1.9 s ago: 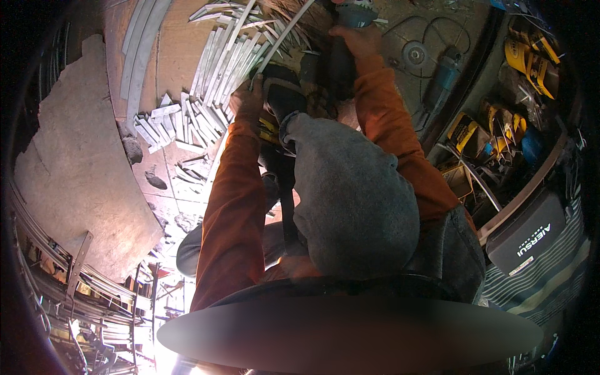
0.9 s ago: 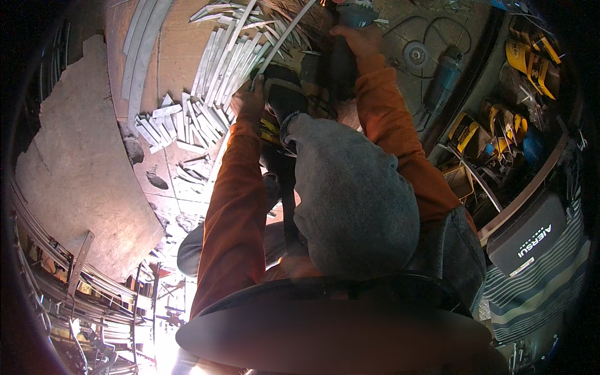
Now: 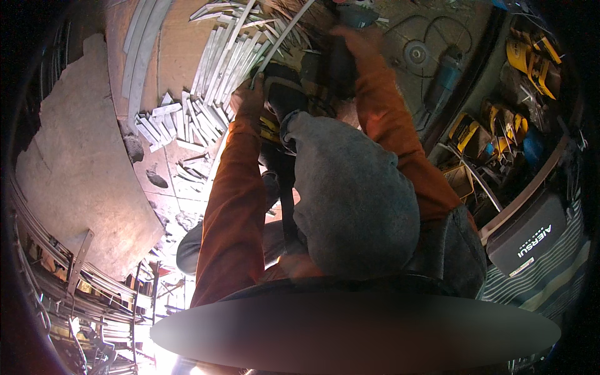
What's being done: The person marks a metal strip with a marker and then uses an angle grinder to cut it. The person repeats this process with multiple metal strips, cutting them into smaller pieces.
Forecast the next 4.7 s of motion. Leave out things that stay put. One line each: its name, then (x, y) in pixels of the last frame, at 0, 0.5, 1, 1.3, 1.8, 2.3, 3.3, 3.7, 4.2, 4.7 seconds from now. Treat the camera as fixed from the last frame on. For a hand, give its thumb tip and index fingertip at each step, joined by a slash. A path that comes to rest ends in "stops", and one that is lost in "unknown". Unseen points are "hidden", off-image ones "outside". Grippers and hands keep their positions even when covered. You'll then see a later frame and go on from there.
right hand: (333, 30)/(345, 20) (336, 27)/(345, 15) (335, 27)/(344, 19) (334, 25)/(340, 23) (337, 24)/(343, 25) (335, 24)/(340, 27) (334, 23)/(339, 15) (336, 21)/(341, 8) (336, 21)/(343, 9) (336, 23)/(346, 12)

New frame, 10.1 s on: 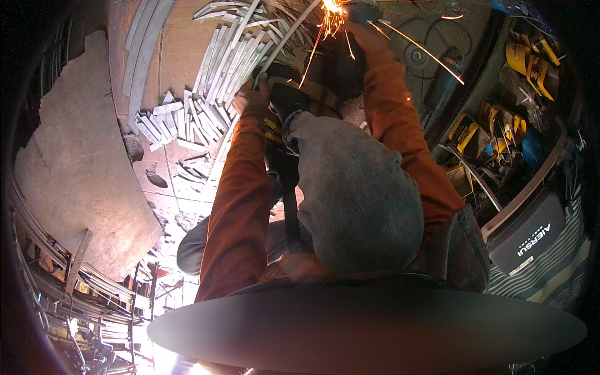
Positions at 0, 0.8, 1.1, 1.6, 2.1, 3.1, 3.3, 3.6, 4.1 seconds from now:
long metal strip: (281, 43) (283, 42) (281, 45) (279, 46) (254, 63) (273, 43) (275, 41) (277, 44) (279, 39)
blue angle grinder with red disc: (361, 17) (362, 16) (359, 32) (359, 40) (362, 42) (365, 28) (359, 17) (342, 10) (337, 11)
left hand: (267, 76)/(255, 80) (266, 75)/(255, 81) (266, 75)/(256, 79) (265, 76)/(254, 80) (224, 102)/(221, 111) (265, 81)/(261, 99) (266, 78)/(265, 99) (273, 76)/(270, 92) (275, 73)/(269, 88)
right hand: (339, 27)/(352, 22) (322, 17)/(334, 10) (336, 42)/(351, 33) (338, 54)/(357, 46) (340, 51)/(350, 44) (346, 37)/(357, 22) (342, 28)/(353, 10) (329, 13)/(336, 0) (327, 5)/outside

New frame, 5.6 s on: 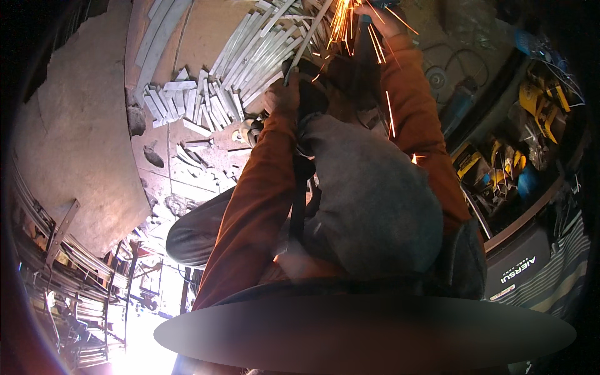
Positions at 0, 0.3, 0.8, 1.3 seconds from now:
blue angle grinder with red disc: (367, 18) (370, 16) (380, 5) (381, 2)

